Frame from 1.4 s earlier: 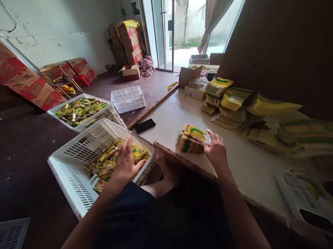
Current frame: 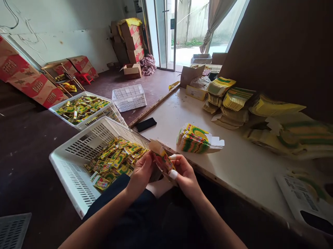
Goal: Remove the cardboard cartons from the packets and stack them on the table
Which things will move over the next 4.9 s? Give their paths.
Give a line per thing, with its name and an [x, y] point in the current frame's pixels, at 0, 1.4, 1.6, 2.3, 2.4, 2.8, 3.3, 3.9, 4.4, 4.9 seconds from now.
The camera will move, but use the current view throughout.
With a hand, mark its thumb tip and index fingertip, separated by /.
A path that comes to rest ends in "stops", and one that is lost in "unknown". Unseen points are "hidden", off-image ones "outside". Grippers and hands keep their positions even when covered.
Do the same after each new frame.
yellow-green cardboard carton: [162, 161] [161, 162] [160, 165] [168, 166] [174, 173] [174, 173] [162, 166] [151, 158] hidden hidden
yellow-green cardboard carton: [198, 134] [198, 134] [198, 134] [198, 134] [198, 134] [198, 134] [198, 134] [198, 134] [196, 133] [153, 157]
left hand: [151, 156]/[159, 152] [160, 158]/[159, 159] [159, 158]/[158, 157] [166, 178]/[167, 160] [168, 182]/[172, 162] [169, 182]/[171, 165] [162, 174]/[161, 161] [147, 166]/[146, 153] [153, 171]/[154, 156] [151, 155]/[161, 151]
right hand: [166, 172]/[168, 161] [162, 175]/[169, 173] [164, 174]/[168, 173] [171, 169]/[177, 149] [172, 167]/[171, 151] [172, 172]/[167, 153] [170, 172]/[160, 164] [172, 164]/[175, 147] [202, 141]/[201, 136] [162, 171]/[166, 157]

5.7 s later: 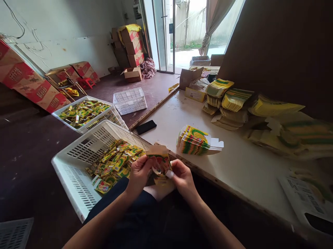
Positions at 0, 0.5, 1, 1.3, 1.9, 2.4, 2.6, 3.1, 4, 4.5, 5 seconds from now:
yellow-green cardboard carton: [160, 164] [165, 168] [173, 178] [165, 173] [161, 170] [164, 172] [168, 175] hidden hidden hidden hidden
yellow-green cardboard carton: [198, 136] [198, 136] [198, 136] [198, 136] [198, 136] [198, 136] [198, 136] [196, 136] [202, 133] [206, 139] [199, 137]
left hand: [155, 158]/[156, 161] [165, 184]/[164, 160] [172, 184]/[174, 168] [163, 180]/[163, 162] [160, 177]/[162, 159] [162, 180]/[165, 160] [164, 181]/[168, 162] [146, 158]/[140, 142] [146, 160]/[143, 160] [149, 158]/[147, 157] [152, 161]/[150, 160]
right hand: [164, 171]/[167, 168] [164, 176]/[157, 176] [169, 169]/[164, 156] [165, 179]/[158, 165] [171, 180]/[153, 168] [167, 178]/[159, 177] [164, 183]/[162, 164] [203, 143]/[201, 137] [202, 147]/[214, 138] [206, 153]/[218, 144] [204, 143]/[205, 142]

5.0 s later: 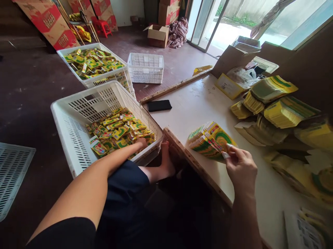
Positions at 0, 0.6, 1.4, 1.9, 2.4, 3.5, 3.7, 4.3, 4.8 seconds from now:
yellow-green cardboard carton: hidden [158, 147] [169, 155] [165, 155] hidden hidden hidden hidden hidden
yellow-green cardboard carton: [221, 140] [222, 141] [222, 141] [222, 141] [221, 139] [179, 154] [181, 162] [180, 161] [184, 177]
left hand: [153, 143]/[151, 140] [162, 145]/[159, 145] [161, 163]/[169, 150] [158, 153]/[162, 148] unknown
right hand: [224, 150]/[223, 148] [180, 161]/[182, 147] [175, 163]/[174, 163] [182, 159]/[187, 148] [221, 151]/[226, 144] [181, 167]/[183, 161] [185, 169]/[186, 170] [187, 171]/[207, 155] [183, 169]/[179, 151]

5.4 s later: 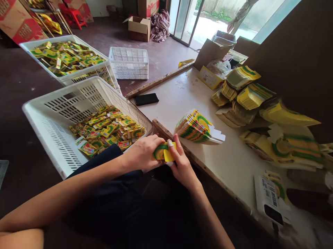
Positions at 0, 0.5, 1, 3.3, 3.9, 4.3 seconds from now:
yellow-green cardboard carton: [203, 123] [203, 123] [203, 123] [176, 144] [181, 144] [171, 142]
left hand: [164, 159]/[165, 146] [162, 158]/[163, 145] [137, 135]/[135, 116] unknown
right hand: [169, 157]/[170, 139] [165, 158]/[160, 147] [195, 136]/[201, 125] [161, 161]/[164, 143] [172, 157]/[169, 147] [168, 155]/[170, 151]

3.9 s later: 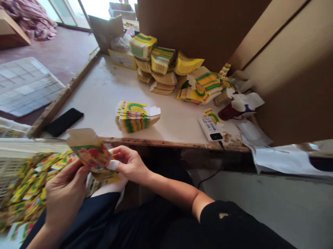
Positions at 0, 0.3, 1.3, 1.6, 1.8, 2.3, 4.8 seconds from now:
yellow-green cardboard carton: [94, 156] [93, 157] [103, 163] [114, 164] [115, 162] [112, 166] hidden
right hand: [100, 172]/[106, 158] [98, 172]/[110, 161] [113, 164]/[114, 141] [106, 159]/[102, 151] [109, 157]/[103, 151] [120, 167]/[107, 171] unknown

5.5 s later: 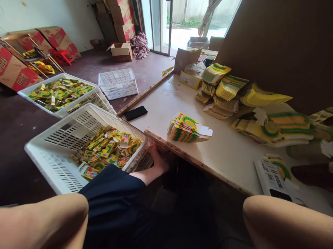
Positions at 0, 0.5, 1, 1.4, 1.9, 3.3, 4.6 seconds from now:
yellow-green cardboard carton: [190, 124] [188, 123] [187, 116] [157, 154] [158, 165] [163, 157] [169, 157]
left hand: [183, 151]/[183, 142] [162, 169]/[164, 166] [159, 167]/[165, 165] [158, 163]/[161, 143] [159, 170]/[160, 170] [156, 157]/[161, 155] [158, 161]/[160, 158]

